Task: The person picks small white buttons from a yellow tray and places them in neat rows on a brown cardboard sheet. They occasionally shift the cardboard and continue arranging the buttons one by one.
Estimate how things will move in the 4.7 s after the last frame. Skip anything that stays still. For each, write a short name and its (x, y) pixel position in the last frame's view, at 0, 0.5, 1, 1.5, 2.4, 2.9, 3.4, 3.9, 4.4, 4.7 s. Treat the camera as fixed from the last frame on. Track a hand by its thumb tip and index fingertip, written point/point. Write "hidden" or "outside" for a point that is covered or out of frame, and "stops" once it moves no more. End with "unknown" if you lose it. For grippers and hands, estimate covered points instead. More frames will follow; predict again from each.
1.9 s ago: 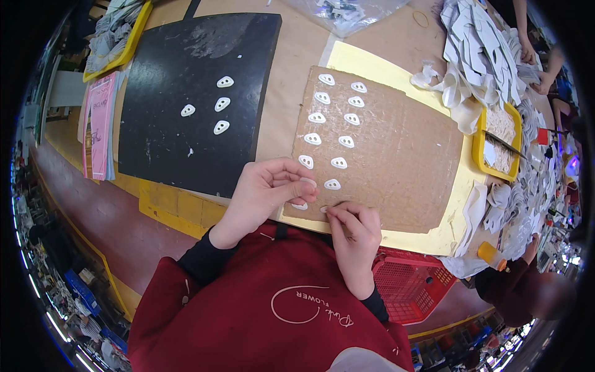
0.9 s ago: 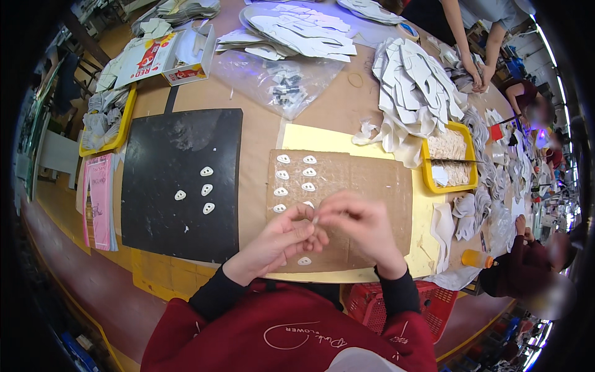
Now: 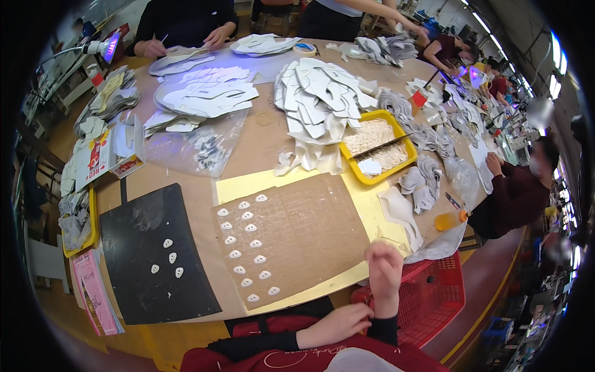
small handful of white buttons: hidden hidden hidden hidden (387, 154) (299, 261) (270, 248) (254, 250) (258, 250) (261, 255)
white two-hole button: hidden hidden hidden hidden hidden hidden (275, 237) (267, 213) stops
left hand: (367, 325)/(368, 315) (344, 317)/(339, 317) (337, 311)/(336, 309) (330, 312)/(336, 306) (307, 298)/(312, 293) (296, 240)/(318, 235) (260, 234)/(279, 227) (248, 238)/(260, 231) (262, 247)/(273, 246) (269, 250)/(278, 253)
right hand: (374, 262)/(367, 259) (328, 278)/(321, 282) (327, 304)/(332, 301) (386, 168)/(390, 158) (389, 149)/(389, 149) (310, 264)/(300, 255) (283, 240)/(276, 230) (274, 212)/(272, 207) (274, 208)/(272, 204) (273, 229)/(268, 225)

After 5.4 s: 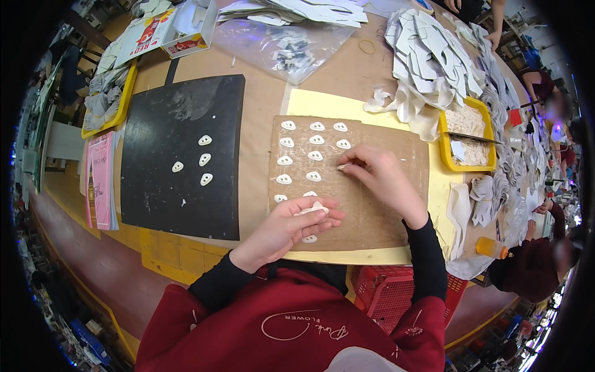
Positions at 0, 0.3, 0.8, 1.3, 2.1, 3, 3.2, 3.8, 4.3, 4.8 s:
small handful of white buttons: (313, 209) (311, 205) (319, 197) (317, 208) (319, 231) (307, 227) (308, 228) (317, 236) (317, 245) (313, 228)
white two-hole button: (343, 166) (341, 162) (338, 189) (346, 166) (342, 162) stops
white two-hole button: hidden hidden hidden (322, 198) (339, 207) (340, 187) stops
white two-hole button: hidden hidden hidden hidden hidden hidden hidden (343, 222) (349, 202) (336, 202)
left hand: (323, 209)/(335, 204) (322, 205)/(330, 204) (340, 195)/(341, 195) (324, 198)/(336, 188) (332, 213)/(344, 200) (311, 220)/(319, 212) (314, 221)/(319, 215) (332, 230)/(340, 227) (329, 234)/(337, 216) (317, 226)/(329, 217)
right hand: (348, 167)/(343, 160) (346, 164)/(341, 158) (344, 187)/(338, 172) (351, 167)/(347, 163) (347, 212)/(342, 201) (345, 188)/(344, 183) (343, 184)/(344, 177) (346, 225)/(343, 221) (353, 204)/(350, 200) (341, 203)/(342, 196)

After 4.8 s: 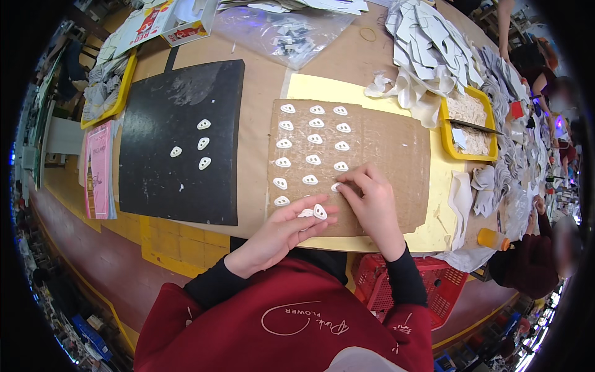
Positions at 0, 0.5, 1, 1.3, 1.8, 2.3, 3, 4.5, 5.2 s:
small handful of white buttons: (313, 213) (310, 211) (310, 218) (314, 224) (289, 198) (307, 213) (284, 192) hidden (318, 197)
white two-hole button: (320, 212) (334, 213) (333, 211) (339, 217) (332, 206) stops
white two-hole button: hidden hidden hidden hidden hidden hidden hidden (342, 216) (359, 115)
left hand: (317, 211)/(329, 203) (323, 211)/(329, 201) (326, 218)/(329, 208) (327, 224)/(333, 208) (295, 193)/(303, 176) (326, 212)/(328, 209) (292, 192)/(296, 160) (332, 215)/(343, 215) (318, 199)/(335, 195)
right hand: (341, 188)/(342, 181) (335, 220)/(337, 207) (335, 219)/(336, 212) (347, 220)/(345, 212) (337, 208)/(338, 203) (338, 222)/(337, 209) (348, 223)/(346, 216) (353, 224)/(352, 214) (364, 118)/(371, 121)

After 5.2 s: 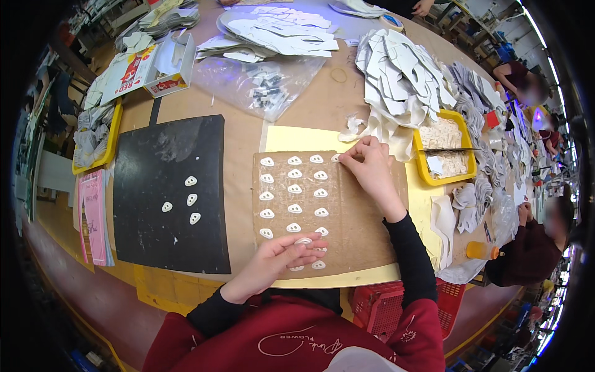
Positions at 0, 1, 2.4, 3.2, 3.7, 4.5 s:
white two-hole button: hidden (309, 251) (341, 175) stops
large handful of white buttons: hidden hidden hidden hidden (444, 156) (459, 156)
left hand: (303, 244)/(319, 238) (303, 250)/(311, 239) (300, 240)/(307, 233) (303, 246)/(307, 241) (307, 254)/(311, 248) (313, 255)/(318, 249)
right hand: (342, 160)/(348, 161) (346, 159)/(354, 161) (346, 175)/(353, 174) (445, 161)/(448, 159) (438, 159)/(442, 156) (458, 153)/(460, 154)

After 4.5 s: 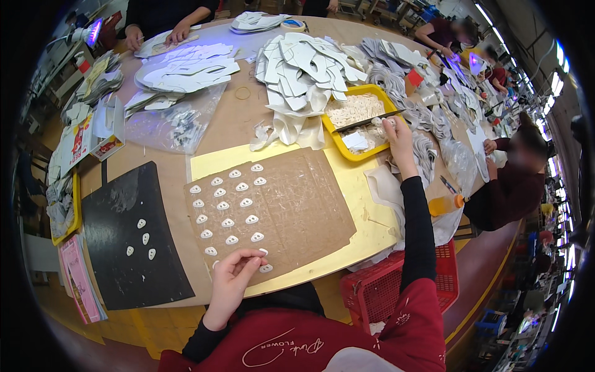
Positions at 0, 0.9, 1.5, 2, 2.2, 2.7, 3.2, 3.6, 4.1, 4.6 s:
large handful of white buttons: (386, 124) (233, 238) (244, 239) (253, 243) (250, 239) (242, 237) (232, 240) (236, 241) (238, 240) (245, 245)
white two-hole button: hidden hidden (246, 225) (257, 219) (258, 218) (272, 214) (270, 195) (267, 199) stops
white two-hole button: hidden hidden hidden hidden hidden hidden hidden (244, 234) (248, 232) (264, 234)
left hand: (257, 260)/(262, 254) (229, 213)/(248, 211) (234, 220)/(253, 214) (244, 224)/(264, 221) (245, 221)/(262, 219) (237, 222)/(253, 220) (228, 225)/(244, 222) (238, 231)/(245, 232) (241, 232)/(248, 233) (254, 236)/(264, 238)
right hand: (383, 121)/(386, 122) (238, 247)/(234, 233) (258, 230)/(250, 214) (263, 226)/(257, 219) (266, 223)/(260, 215) (276, 217)/(273, 210) (275, 198)/(275, 195) (274, 199)/(271, 195) (275, 205)/(271, 196) (268, 233)/(264, 228)

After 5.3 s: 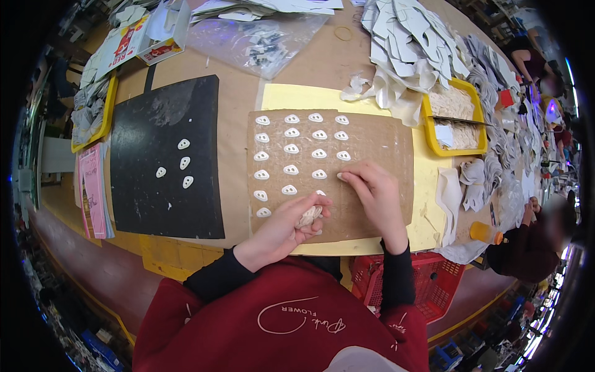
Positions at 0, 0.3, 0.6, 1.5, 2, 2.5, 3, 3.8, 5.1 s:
large handful of white buttons: (310, 217) (299, 216) (305, 212) (323, 217) (320, 218) (310, 215) (315, 221) (305, 217) (305, 209)
white two-hole button: hidden hidden (301, 196) (337, 214) (342, 218) (340, 193) stops
white two-hole button: hidden hidden hidden hidden hidden hidden (321, 219) (333, 216) (337, 209)
left hand: (313, 198)/(329, 203) (306, 200)/(324, 195) (311, 198)/(327, 194) (329, 219)/(338, 205) (330, 219)/(333, 221) (318, 211)/(317, 231) (331, 226)/(321, 238) (326, 223)/(327, 221) (311, 210)/(322, 196)
right hand: (345, 180)/(343, 176) (343, 175)/(344, 168) (349, 180)/(351, 171) (340, 220)/(338, 213) (350, 217)/(350, 212) (343, 197)/(348, 196) (341, 206)/(348, 198) (338, 224)/(335, 208) (343, 210)/(344, 204)

